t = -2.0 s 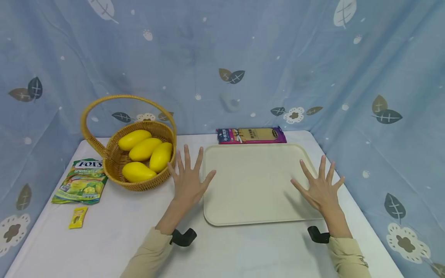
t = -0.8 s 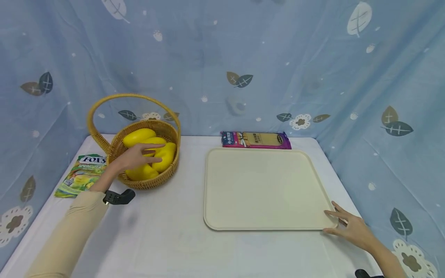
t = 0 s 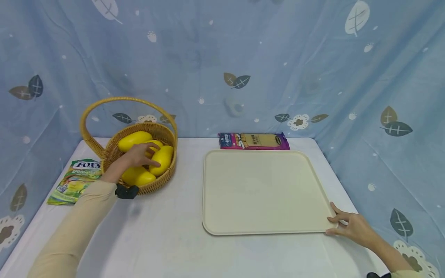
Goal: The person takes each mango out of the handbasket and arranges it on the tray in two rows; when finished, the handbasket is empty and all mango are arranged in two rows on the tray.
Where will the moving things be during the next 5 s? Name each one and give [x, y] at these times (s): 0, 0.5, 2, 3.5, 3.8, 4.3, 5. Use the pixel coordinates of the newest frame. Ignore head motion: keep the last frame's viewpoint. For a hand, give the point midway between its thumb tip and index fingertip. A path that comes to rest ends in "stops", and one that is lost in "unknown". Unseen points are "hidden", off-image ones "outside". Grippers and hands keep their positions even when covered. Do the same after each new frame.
yellow mango: [162, 160] [164, 161] [170, 168] [249, 166] [261, 166] [281, 167] [283, 162]
left hand: [160, 157] [168, 157] [165, 165] [251, 161] [264, 161] [285, 162] [284, 158]

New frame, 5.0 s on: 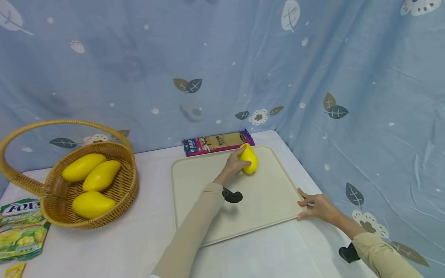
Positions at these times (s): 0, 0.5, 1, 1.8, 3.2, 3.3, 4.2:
left hand: [249, 155] [249, 154] [249, 154] [249, 156] [249, 157] [248, 156] [183, 167]

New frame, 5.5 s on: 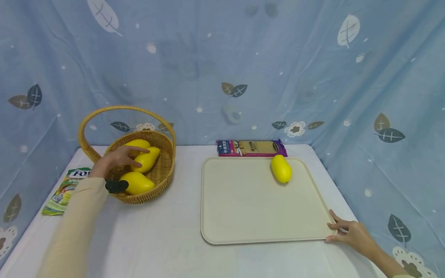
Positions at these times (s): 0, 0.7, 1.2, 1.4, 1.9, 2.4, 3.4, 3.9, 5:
yellow mango: [147, 159] [152, 158] [154, 156] [154, 155] [154, 157] [161, 155] [179, 173] [207, 180] [243, 171]
left hand: [146, 159] [153, 155] [152, 152] [154, 152] [155, 151] [158, 150] [175, 169] [205, 177] [244, 166]

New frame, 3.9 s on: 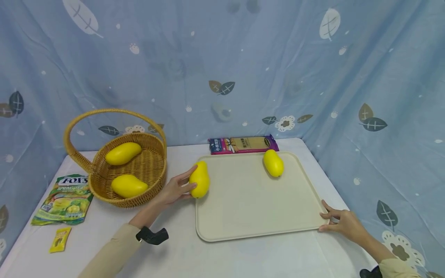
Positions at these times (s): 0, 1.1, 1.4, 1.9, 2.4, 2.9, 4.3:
yellow mango: [200, 179] [235, 168] [239, 166] [232, 164] stops
left hand: [197, 176] [236, 164] [241, 161] [234, 160] [230, 160] [230, 161] [145, 166]

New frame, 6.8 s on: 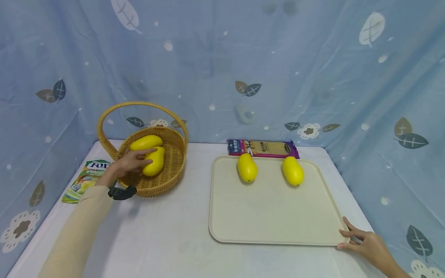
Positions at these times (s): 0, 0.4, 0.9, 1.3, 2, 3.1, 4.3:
yellow mango: [154, 161] [159, 164] [160, 163] [163, 159] [193, 176] [260, 201] [296, 208]
left hand: [154, 155] [157, 160] [159, 159] [158, 154] [189, 174] [259, 198] [302, 206]

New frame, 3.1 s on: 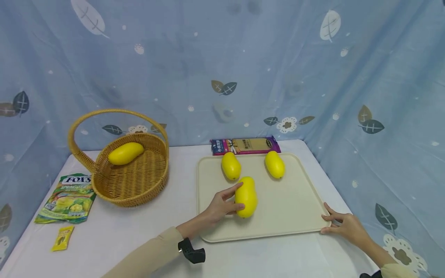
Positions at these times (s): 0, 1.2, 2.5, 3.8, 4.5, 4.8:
yellow mango: [245, 197] [281, 200] stops
left hand: [244, 194] [286, 197] [287, 199] [277, 195] [155, 153] [139, 145]

